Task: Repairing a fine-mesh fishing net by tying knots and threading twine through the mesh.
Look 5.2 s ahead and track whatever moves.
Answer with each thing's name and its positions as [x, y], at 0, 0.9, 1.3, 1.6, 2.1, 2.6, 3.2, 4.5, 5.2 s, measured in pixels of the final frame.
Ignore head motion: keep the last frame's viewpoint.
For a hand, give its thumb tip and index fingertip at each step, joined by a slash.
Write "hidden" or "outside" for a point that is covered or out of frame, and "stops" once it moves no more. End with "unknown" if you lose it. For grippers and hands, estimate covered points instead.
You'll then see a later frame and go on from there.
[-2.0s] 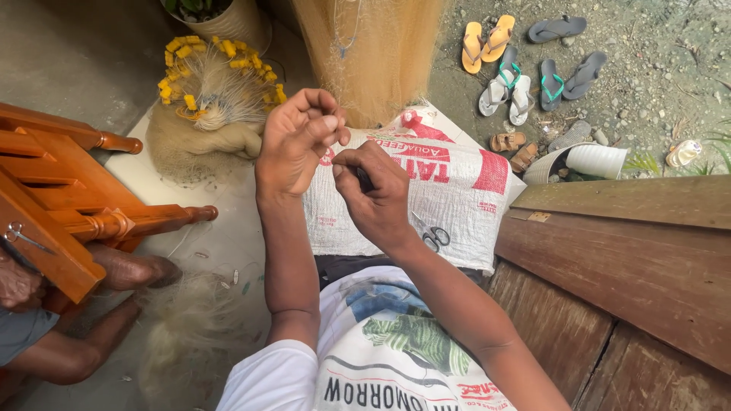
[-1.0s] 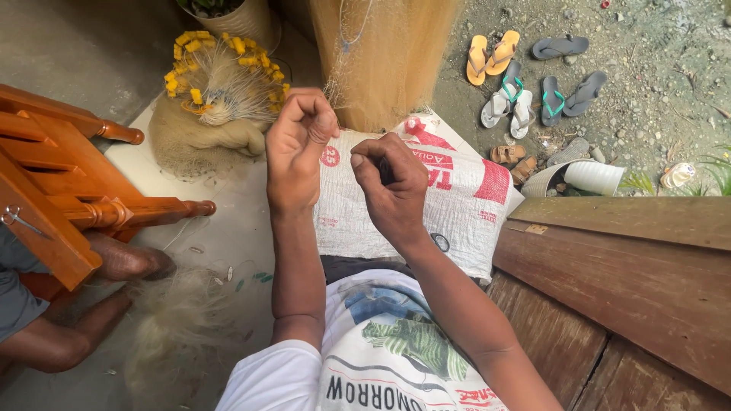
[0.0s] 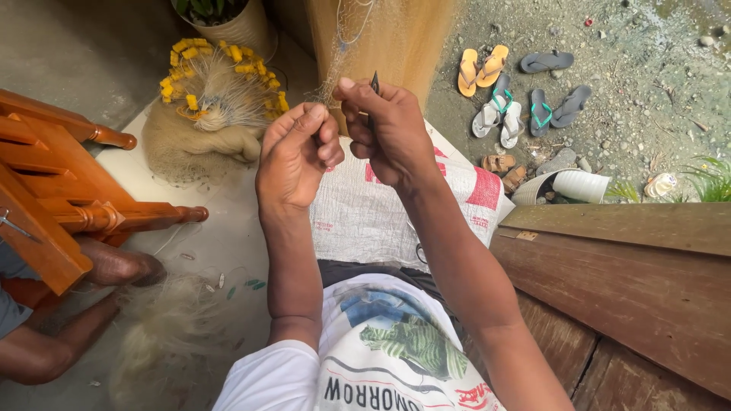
golden fine-mesh fishing net: [377, 55] [365, 60] [358, 62] [353, 62] [344, 62] [332, 56] [327, 56] [345, 52] [342, 54]
small dark netting needle: [375, 89] [384, 119] [383, 122] [374, 118] [357, 111] [342, 104] [336, 112] [366, 164] [343, 147]
left hand: [320, 108]/[326, 115] [317, 111]/[321, 116] [318, 113]/[323, 118] [307, 108]/[315, 115] [309, 114]/[314, 118] [309, 117]/[311, 125] [311, 122]/[314, 131] [327, 123]/[327, 132] [312, 128]/[314, 132]
right hand: [342, 79]/[337, 94] [353, 109]/[358, 117] [352, 109]/[357, 118] [380, 138]/[374, 124] [362, 112]/[356, 103] [348, 95]/[342, 95] [341, 100]/[345, 109] [383, 149]/[382, 139] [346, 138]/[340, 130]

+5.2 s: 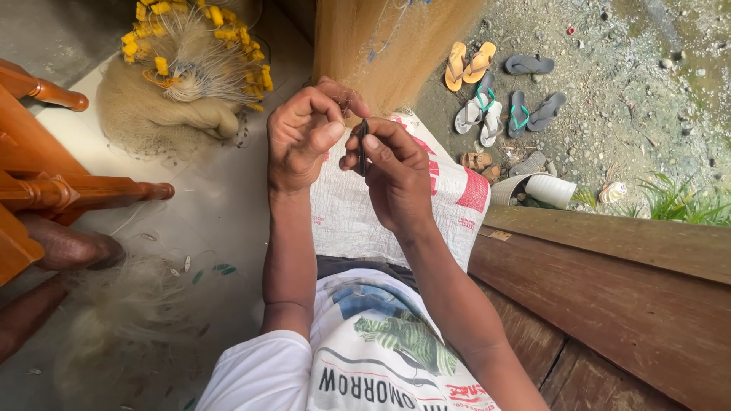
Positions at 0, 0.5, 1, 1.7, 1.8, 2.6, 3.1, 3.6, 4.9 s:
golden fine-mesh fishing net: [383, 50] [379, 55] [384, 59] [393, 66] [391, 68] [386, 74] [390, 69] [388, 72] [367, 67]
small dark netting needle: [362, 148] [381, 153] hidden hidden hidden hidden hidden hidden [409, 152]
left hand: [340, 129]/[337, 132] [342, 116]/[339, 121] [369, 107]/[377, 117] [367, 103]/[373, 98] [355, 98]/[362, 98] [368, 107]/[391, 112] [377, 107]/[383, 104] [373, 114]/[372, 116] [358, 121]/[360, 129]
right hand: [368, 139]/[360, 129] [380, 162]/[394, 123] [384, 154]/[378, 150] [394, 151]/[385, 145] [390, 149]/[382, 142] [383, 158]/[374, 151] [395, 151]/[383, 150] [390, 159]/[389, 149] [377, 136]/[378, 131]

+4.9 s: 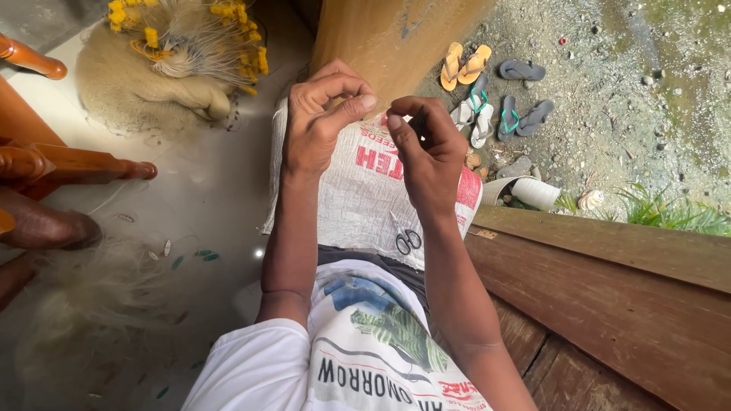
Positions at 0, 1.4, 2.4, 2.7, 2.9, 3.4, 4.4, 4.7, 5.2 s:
golden fine-mesh fishing net: [386, 43] [368, 57] [384, 38] [384, 40] [383, 39] [385, 35] [392, 52] [388, 59] [384, 65]
small dark netting needle: [421, 135] [406, 146] [440, 120] [444, 119] [451, 110] [437, 114] [433, 131] [418, 148] [408, 156]
left hand: [373, 99]/[373, 107] [375, 118]/[367, 128] [403, 78]/[416, 78] [386, 78]/[389, 79] [373, 75]/[377, 89] [380, 91]/[363, 93] [392, 98]/[390, 98] [392, 115]/[386, 121] [391, 125]/[386, 127]
right hand: [391, 116]/[391, 111] [388, 138]/[385, 149] [416, 112]/[413, 119] [420, 112]/[415, 118] [425, 106]/[423, 114] [409, 108]/[410, 117] [407, 121]/[407, 132] [395, 138]/[393, 146] [388, 146]/[387, 153]

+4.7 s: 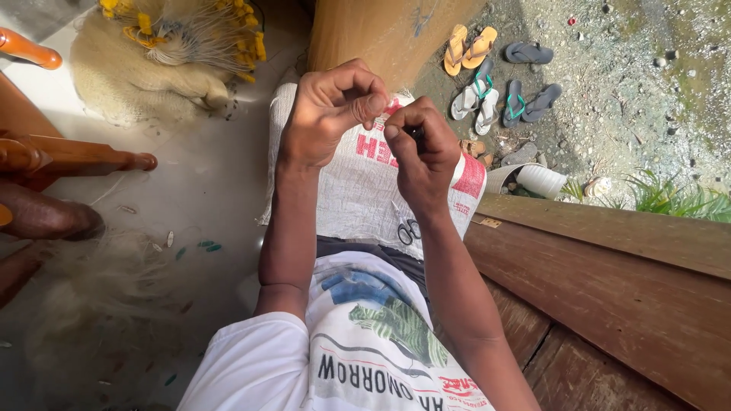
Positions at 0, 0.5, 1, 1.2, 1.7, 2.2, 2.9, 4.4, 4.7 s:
golden fine-mesh fishing net: [383, 39] [378, 45] [372, 43] [368, 42] [390, 25] [391, 25] [396, 19] [377, 33] [382, 13]
small dark netting needle: [416, 135] [406, 143] [408, 139] [414, 135] [470, 73] [460, 73] [433, 99] [416, 131] [429, 95]
left hand: [388, 99]/[382, 105] [387, 110]/[382, 112] [385, 106]/[382, 107] [383, 95]/[379, 103] [379, 52]/[389, 45] [372, 48]/[383, 48] [404, 61]/[373, 45] [385, 85]/[347, 87] [390, 81]/[350, 82]
right hand: [391, 124]/[390, 132] [384, 133]/[384, 140] [386, 129]/[384, 138] [389, 125]/[392, 133] [440, 58]/[440, 70] [429, 59]/[429, 74] [406, 85]/[406, 95] [391, 111]/[390, 120] [402, 80]/[405, 77]

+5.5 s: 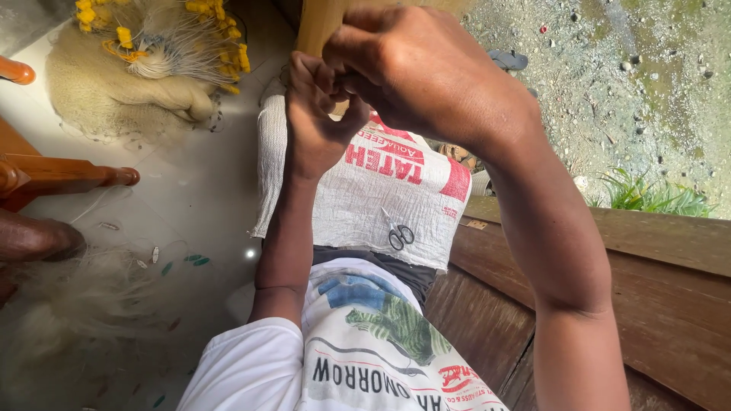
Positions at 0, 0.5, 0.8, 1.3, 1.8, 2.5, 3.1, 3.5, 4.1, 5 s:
golden fine-mesh fishing net: [331, 21] [371, 37] [377, 34] [379, 38] [376, 44] [379, 45] [372, 45] [366, 48] [368, 56] [363, 56]
small dark netting needle: [407, 100] [402, 93] [384, 89] [383, 93] [401, 121] [382, 97] [376, 95] [375, 94] [472, 128] [399, 111]
left hand: [360, 97]/[327, 88] [347, 89]/[307, 77] [358, 94]/[314, 81] [368, 101]/[325, 84] [366, 94]/[317, 84] [351, 94]/[313, 83] [351, 95]/[315, 87] [360, 96]/[320, 86] [358, 102]/[317, 90] [349, 101]/[308, 90]
right hand: [341, 72]/[355, 79] [408, 93]/[397, 76] [390, 88]/[383, 77] [391, 101]/[386, 61] [413, 153]/[406, 131] [381, 99]/[373, 85] [376, 98]/[368, 86] [383, 97]/[397, 50] [484, 132]/[478, 119] [372, 98]/[373, 97]

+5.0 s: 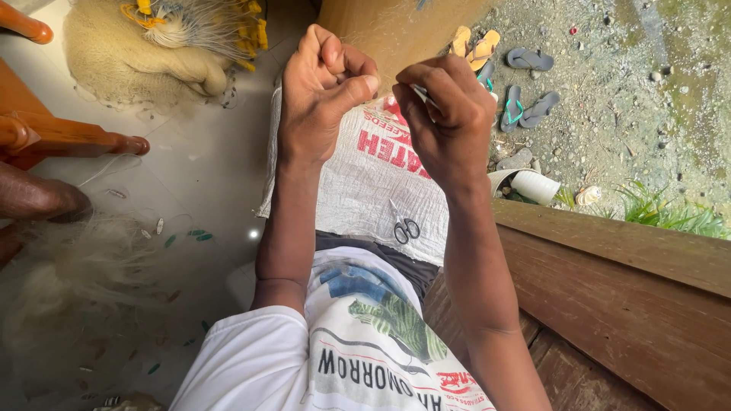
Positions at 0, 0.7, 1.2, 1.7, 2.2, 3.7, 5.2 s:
golden fine-mesh fishing net: [393, 34] [382, 52] [390, 48] [414, 31] [426, 27] [444, 20] [416, 31]
small dark netting needle: [425, 97] [416, 155] [424, 141] [432, 131] [432, 135] [427, 128] [372, 179]
left hand: [373, 81]/[331, 66] [387, 112]/[349, 91] [386, 96]/[355, 79] [407, 69]/[437, 89] [386, 63]/[392, 62] [387, 73]/[364, 72] [336, 52]/[321, 43]
right hand: [398, 81]/[399, 80] [396, 135]/[388, 142] [399, 120]/[394, 131] [412, 106]/[406, 111] [410, 107]/[403, 109] [405, 104]/[397, 103] [369, 194]/[366, 174]

